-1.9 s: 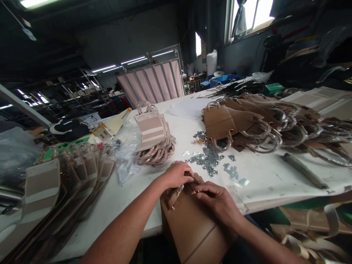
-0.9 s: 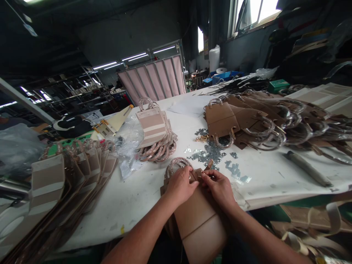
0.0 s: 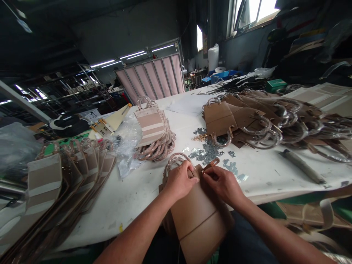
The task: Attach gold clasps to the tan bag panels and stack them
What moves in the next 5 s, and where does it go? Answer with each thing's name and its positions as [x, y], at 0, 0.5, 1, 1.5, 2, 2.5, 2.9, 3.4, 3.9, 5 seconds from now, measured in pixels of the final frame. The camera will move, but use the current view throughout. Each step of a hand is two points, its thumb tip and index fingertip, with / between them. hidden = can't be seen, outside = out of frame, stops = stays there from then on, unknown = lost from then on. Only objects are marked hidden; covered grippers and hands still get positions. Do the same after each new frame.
tan bag panel with handles: [199, 213] [198, 212] [200, 213] [198, 208] [194, 199] [192, 207] stops
small gold clasp: hidden hidden hidden hidden hidden hidden [182, 146] [181, 201] [188, 208] [187, 215]
left hand: [195, 179]/[191, 172] [196, 176]/[192, 174] [196, 176]/[195, 179] [192, 176]/[192, 182] [176, 174]/[178, 169] unknown
right hand: [205, 175]/[204, 177] [207, 177]/[201, 174] [209, 179]/[202, 178] [201, 177]/[198, 165] [186, 167]/[186, 160] [191, 140]/[189, 139] [179, 147]/[184, 149] [183, 201]/[185, 206] [192, 210]/[191, 206] [190, 221]/[192, 220]

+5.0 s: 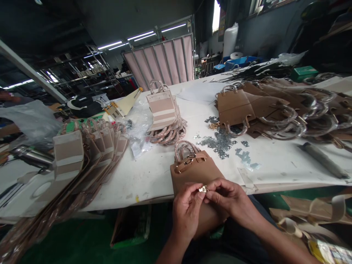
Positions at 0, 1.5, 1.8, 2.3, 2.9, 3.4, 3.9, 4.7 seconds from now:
tan bag panel with handles: [198, 189] [198, 196] [201, 200] [208, 191] [211, 191] stops
small gold clasp: [203, 189] [183, 167] [177, 182] [196, 158] [191, 160] [189, 164] [188, 163] [193, 164]
left hand: [202, 192]/[203, 187] [181, 180]/[167, 169] [182, 174]/[171, 166] [174, 161]/[185, 161] [173, 162]/[186, 161] [172, 163]/[185, 161] [174, 162]/[184, 161] [175, 162]/[185, 160]
right hand: [208, 193]/[208, 194] [185, 168]/[184, 167] [179, 178]/[176, 177] [199, 158]/[194, 159] [193, 160]/[189, 161] [191, 163]/[186, 162] [190, 163]/[188, 165] [195, 163]/[192, 165]

